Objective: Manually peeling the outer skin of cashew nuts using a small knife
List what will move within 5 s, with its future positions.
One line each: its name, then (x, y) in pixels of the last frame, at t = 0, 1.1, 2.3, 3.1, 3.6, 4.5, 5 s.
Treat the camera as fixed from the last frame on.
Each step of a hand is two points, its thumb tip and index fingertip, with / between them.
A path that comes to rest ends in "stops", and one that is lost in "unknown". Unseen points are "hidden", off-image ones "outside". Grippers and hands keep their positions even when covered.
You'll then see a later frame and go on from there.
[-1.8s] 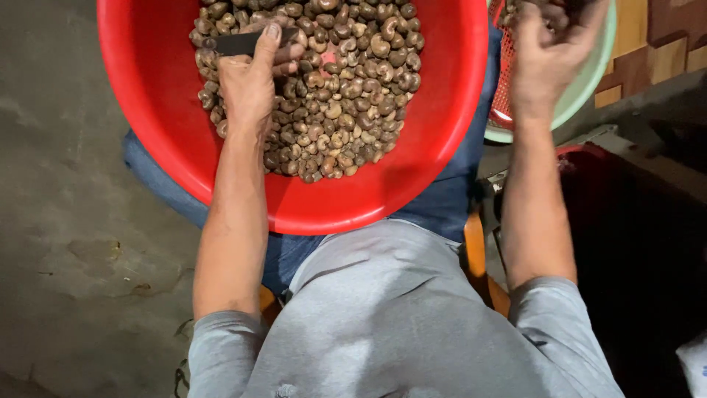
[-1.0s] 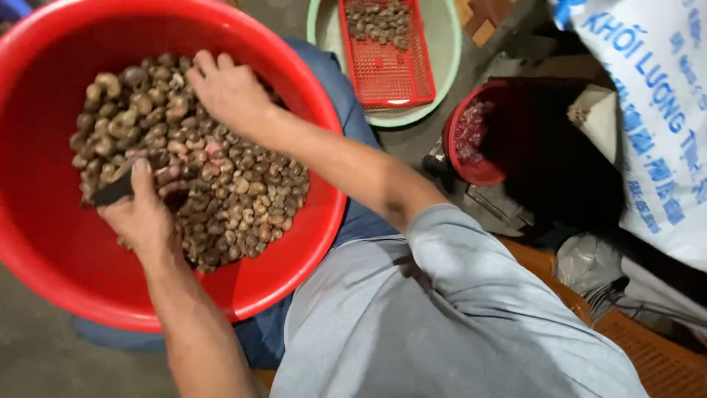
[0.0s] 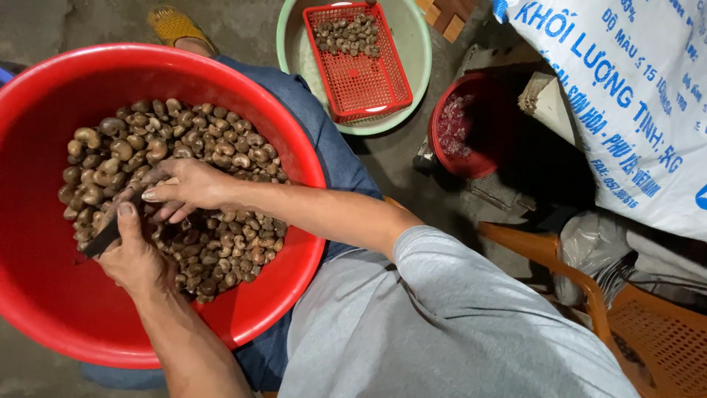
right hand: (146, 196)/(143, 186) (144, 196)/(149, 162) (328, 52)/(329, 35) (162, 183)/(153, 166) (155, 193)/(149, 152) (154, 207)/(151, 164) (155, 208)/(154, 176)

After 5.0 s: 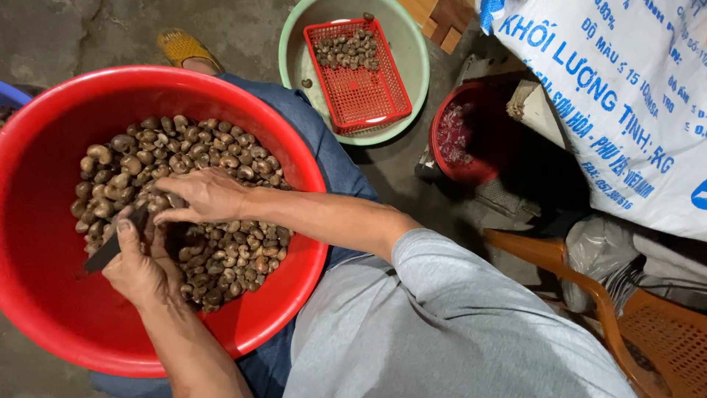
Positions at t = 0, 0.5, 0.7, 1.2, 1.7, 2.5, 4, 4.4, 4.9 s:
brown cashew nut: (159, 203) (160, 199) (159, 198) (157, 199) (157, 201) (156, 202) (158, 201) (156, 204) (168, 146)
left hand: (127, 222)/(127, 216) (138, 216)/(135, 208) (135, 215)/(135, 203) (134, 219)/(132, 211) (134, 218)/(129, 207) (129, 219)/(129, 209) (136, 217)/(135, 207) (133, 219)/(134, 206) (120, 223)/(121, 218)
right hand: (159, 222)/(159, 191) (168, 208)/(159, 170) (162, 203)/(159, 169) (156, 203)/(154, 203) (154, 206)/(154, 181) (155, 207)/(156, 207) (159, 207)/(159, 207) (155, 208)/(159, 211) (174, 160)/(157, 147)

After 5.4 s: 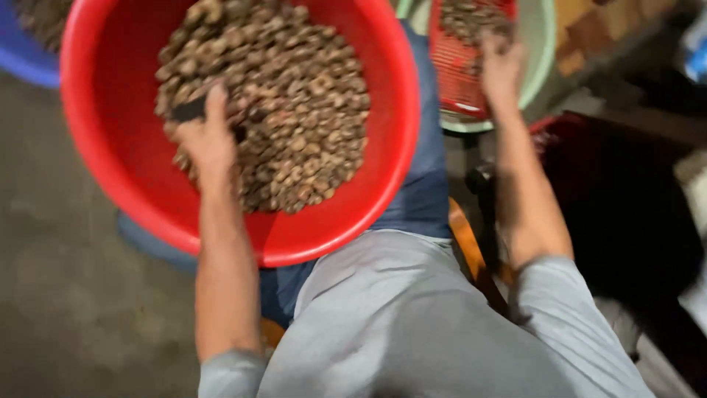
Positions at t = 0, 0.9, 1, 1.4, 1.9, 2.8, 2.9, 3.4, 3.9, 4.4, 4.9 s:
brown cashew nut: hidden hidden (261, 71) (247, 88) (245, 90) (248, 92) (245, 91) (249, 93) (253, 86) (268, 67) hidden
left hand: (216, 92)/(218, 84) (222, 95)/(228, 89) (219, 93)/(224, 86) (228, 95)/(229, 87) (228, 94)/(227, 83) (226, 95)/(226, 84) (222, 96)/(220, 87) (225, 98)/(229, 88) (227, 98)/(228, 88) (231, 97)/(232, 88) (231, 93)/(231, 86)
right hand: (488, 32)/(491, 33) (266, 95)/(261, 63) (260, 84)/(270, 56) (255, 95)/(249, 80) (251, 94)/(238, 83) (254, 92)/(240, 78) (252, 93)/(239, 81) (250, 96)/(247, 87) (253, 93)/(265, 88) (266, 76)/(268, 79) (483, 12)/(478, 10)

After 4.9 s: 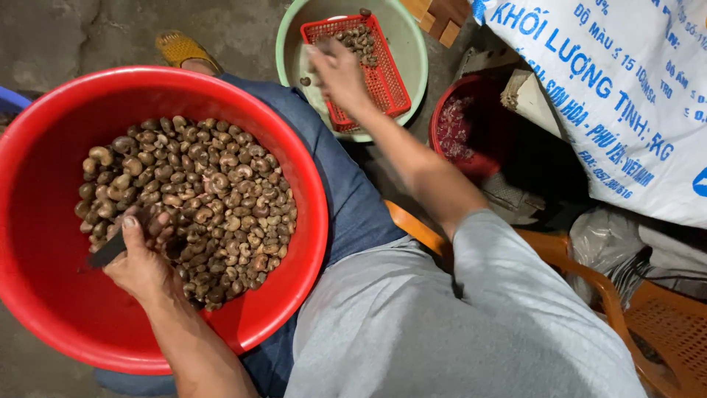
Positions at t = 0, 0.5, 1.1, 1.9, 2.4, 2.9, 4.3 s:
small black peeling knife: (115, 243) (120, 241) (125, 237) (127, 238) (118, 241) (119, 242) (133, 237)
brown cashew nut: hidden hidden hidden hidden (155, 203) (157, 206) (170, 207)
left hand: (132, 218)/(134, 210) (138, 217)/(139, 210) (139, 220)/(144, 216) (143, 218)/(148, 214) (130, 220)/(132, 212) (136, 219)/(133, 211) (149, 217)/(151, 212)
right hand: (311, 50)/(309, 49) (260, 71)/(252, 57) (211, 184)/(178, 177) (189, 175)/(193, 159) (158, 206)/(158, 199) (160, 214)/(166, 178) (177, 217)/(164, 186)

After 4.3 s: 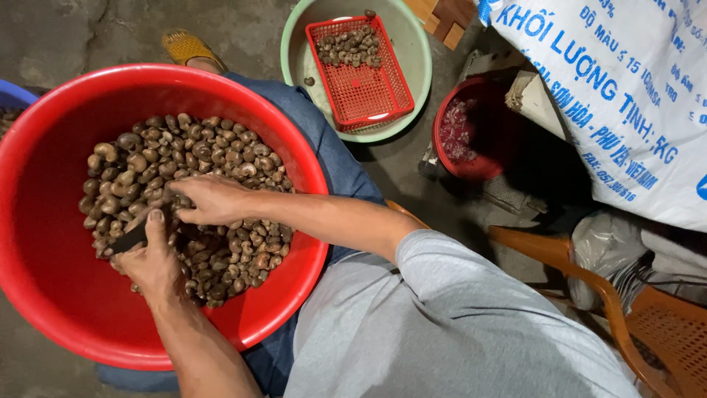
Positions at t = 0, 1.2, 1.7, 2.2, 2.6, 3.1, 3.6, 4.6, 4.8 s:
small black peeling knife: (137, 233) (130, 237) (124, 236) (127, 236) (118, 237) (126, 237) (122, 238) (116, 244) (117, 243)
brown cashew nut: (175, 203) (166, 196) (168, 180) hidden hidden hidden hidden hidden hidden
left hand: (154, 213)/(156, 209) (148, 214)/(146, 204) (138, 216)/(135, 208) (139, 215)/(145, 210) (125, 216)/(140, 209) (138, 215)/(134, 211) (133, 217)/(135, 208) (127, 223)/(127, 211) (131, 220)/(133, 210)
right hand: (181, 213)/(169, 183) (163, 194)/(161, 205) (178, 194)/(159, 187) (323, 55)/(323, 50) (195, 131)/(202, 131) (198, 158)/(196, 153) (157, 198)/(152, 204) (154, 205)/(158, 199) (156, 203)/(159, 198)

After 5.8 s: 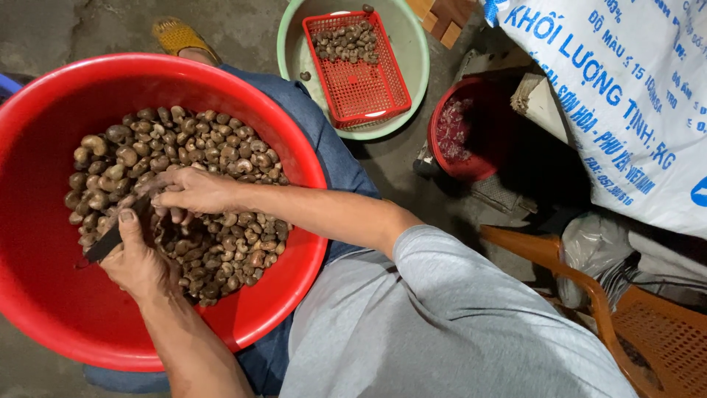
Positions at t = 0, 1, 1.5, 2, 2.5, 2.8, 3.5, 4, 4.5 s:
small black peeling knife: (112, 237) (110, 237) (110, 233) (110, 230) (119, 228) (119, 231) (127, 229) (125, 230) (115, 235)
left hand: (130, 213)/(122, 205) (126, 211)/(132, 199) (125, 209)/(127, 204) (122, 208)/(133, 205) (131, 206)/(124, 205) (134, 210)/(144, 207) (141, 209)/(139, 204) (141, 210)/(139, 205) (134, 213)/(130, 206)
right hand: (157, 201)/(137, 193) (163, 193)/(141, 186) (290, 61)/(292, 60) (230, 86)/(227, 81) (207, 149)/(195, 147) (196, 161)/(193, 167) (169, 199)/(153, 187) (164, 208)/(158, 182) (159, 213)/(162, 170)

